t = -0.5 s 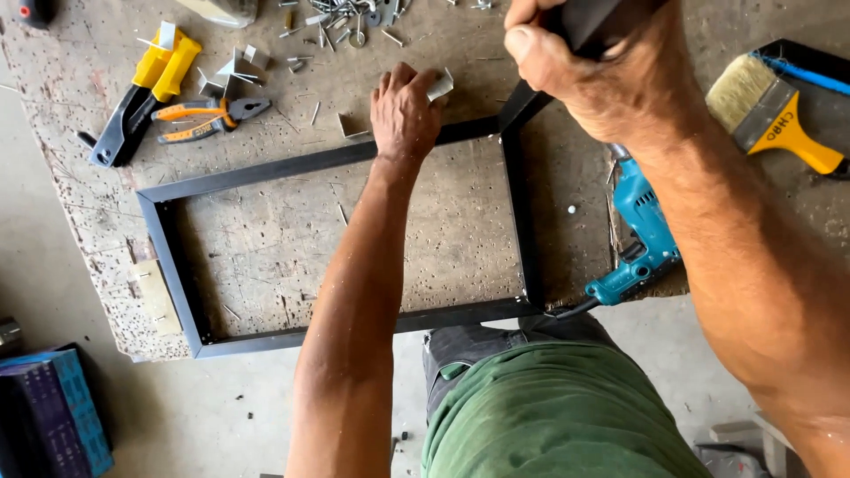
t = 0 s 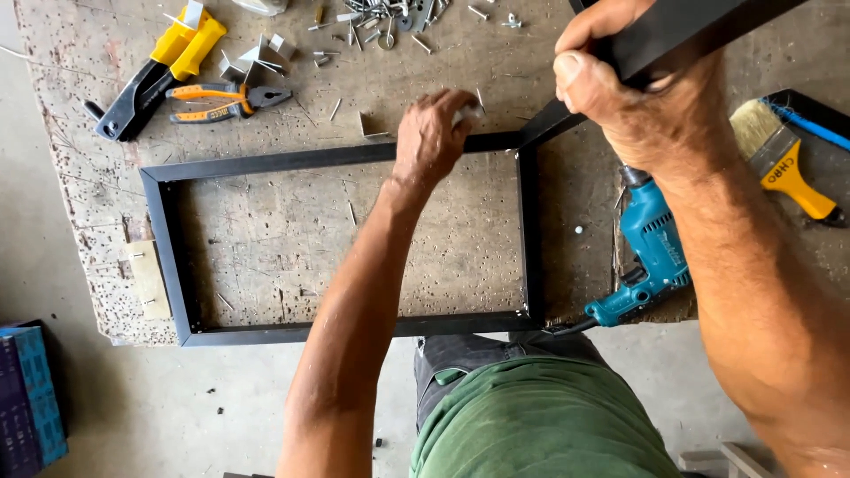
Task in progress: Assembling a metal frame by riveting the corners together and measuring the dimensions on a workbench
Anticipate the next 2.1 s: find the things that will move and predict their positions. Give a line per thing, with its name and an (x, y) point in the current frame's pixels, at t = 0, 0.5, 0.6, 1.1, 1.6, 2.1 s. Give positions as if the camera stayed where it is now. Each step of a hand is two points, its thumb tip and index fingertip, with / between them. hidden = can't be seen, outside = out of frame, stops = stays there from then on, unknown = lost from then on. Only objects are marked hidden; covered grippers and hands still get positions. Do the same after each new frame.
black rectangular metal tube: (651, 46) outside outside outside outside hidden
small silver angle bracket: (467, 113) (472, 138) (473, 136) (503, 103) hidden hidden
left hand: (470, 106)/(473, 106) (477, 146)/(475, 130) (477, 141)/(476, 126) (483, 67)/(483, 52) unknown
right hand: (561, 55)/(559, 63) (549, 79)/(541, 63) (547, 74)/(538, 60) (545, 67)/(536, 55) (537, 100)/(545, 54) (560, 134)/outside

